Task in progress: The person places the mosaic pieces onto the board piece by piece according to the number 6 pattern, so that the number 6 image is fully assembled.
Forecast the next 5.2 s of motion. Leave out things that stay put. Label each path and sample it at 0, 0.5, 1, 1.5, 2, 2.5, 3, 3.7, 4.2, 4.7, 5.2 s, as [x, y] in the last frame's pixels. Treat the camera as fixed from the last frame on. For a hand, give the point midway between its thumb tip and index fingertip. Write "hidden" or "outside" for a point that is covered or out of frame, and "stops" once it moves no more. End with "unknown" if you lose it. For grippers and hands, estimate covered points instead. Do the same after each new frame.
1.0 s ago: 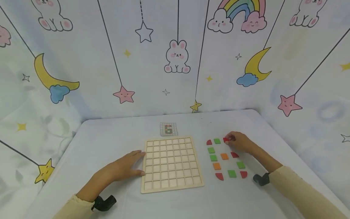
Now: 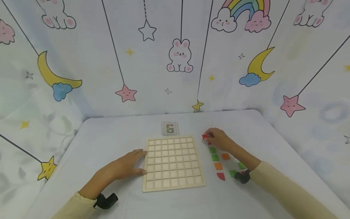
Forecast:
red quarter-circle tile: [205, 136] [188, 141] [179, 145] stops
green square tile: [219, 141] [219, 141] [219, 141] [219, 141] [219, 141] [219, 141] [219, 141] [219, 141] [210, 138] [188, 140] [175, 144]
right hand: [206, 138] [189, 143] [180, 147] [178, 147] [183, 145] [210, 137] [221, 142] [220, 142] [211, 138] [190, 140] [175, 145]

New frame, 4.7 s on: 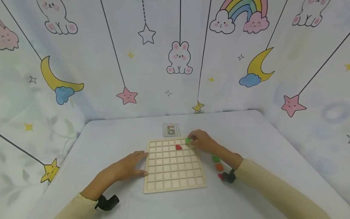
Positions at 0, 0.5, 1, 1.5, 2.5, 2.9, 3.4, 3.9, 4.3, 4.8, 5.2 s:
green square tile: [188, 141] [175, 145] [172, 148] stops
red quarter-circle tile: [212, 143] [212, 143] [212, 143] [212, 143] [212, 143] [212, 143] [211, 143] [202, 140] [184, 141] [171, 144] [166, 146]
right hand: [190, 141] [176, 146] [173, 148] [172, 148] [208, 137] [213, 143] [212, 144] [203, 139] [186, 141] [172, 145] [167, 149]

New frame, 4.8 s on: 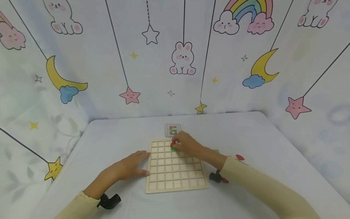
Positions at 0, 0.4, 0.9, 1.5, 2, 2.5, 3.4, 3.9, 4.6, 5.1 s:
red quarter-circle tile: [173, 144] [168, 147] stops
green square tile: [216, 152] [216, 152] [216, 152] [216, 152] [216, 152] [216, 152] [216, 152] [214, 150] [188, 147] [172, 152]
right hand: [174, 145] [169, 149] [168, 151] [168, 151] [189, 140] [213, 143] [218, 153] [215, 150] [190, 147] [172, 154]

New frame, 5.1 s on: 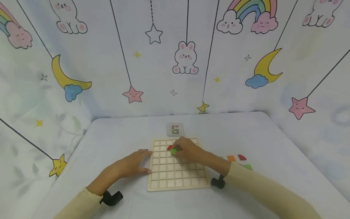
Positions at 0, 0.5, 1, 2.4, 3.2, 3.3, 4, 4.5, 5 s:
red quarter-circle tile: [242, 158] [242, 158] [242, 158] [242, 158] [242, 157] [242, 156] [208, 151] [187, 158] [184, 160]
right hand: [174, 153] [172, 155] [170, 154] [237, 151] [244, 160] [243, 160] [209, 154] [187, 161] [184, 161]

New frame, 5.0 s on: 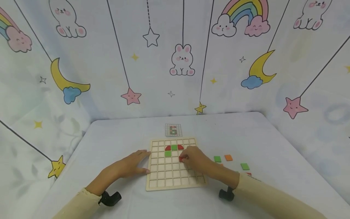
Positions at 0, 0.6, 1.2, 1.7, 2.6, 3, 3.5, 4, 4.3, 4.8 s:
orange square tile: [229, 158] [229, 158] [229, 158] [229, 158] [227, 157] [215, 153] [191, 152] [177, 158] stops
right hand: [182, 160] [189, 156] [221, 150] [230, 159] [228, 159] [216, 154] [192, 155] [176, 160] stops

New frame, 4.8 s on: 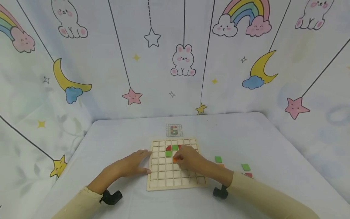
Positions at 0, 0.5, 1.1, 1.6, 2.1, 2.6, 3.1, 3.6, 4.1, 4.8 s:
green square tile: [218, 159] [218, 159] [218, 159] [218, 159] [218, 159] [218, 158] [209, 152] [184, 152] [169, 158] [168, 160]
right hand: [177, 161] [187, 154] [216, 155] [220, 160] [220, 160] [219, 160] [210, 154] [184, 152] [170, 160] [169, 161]

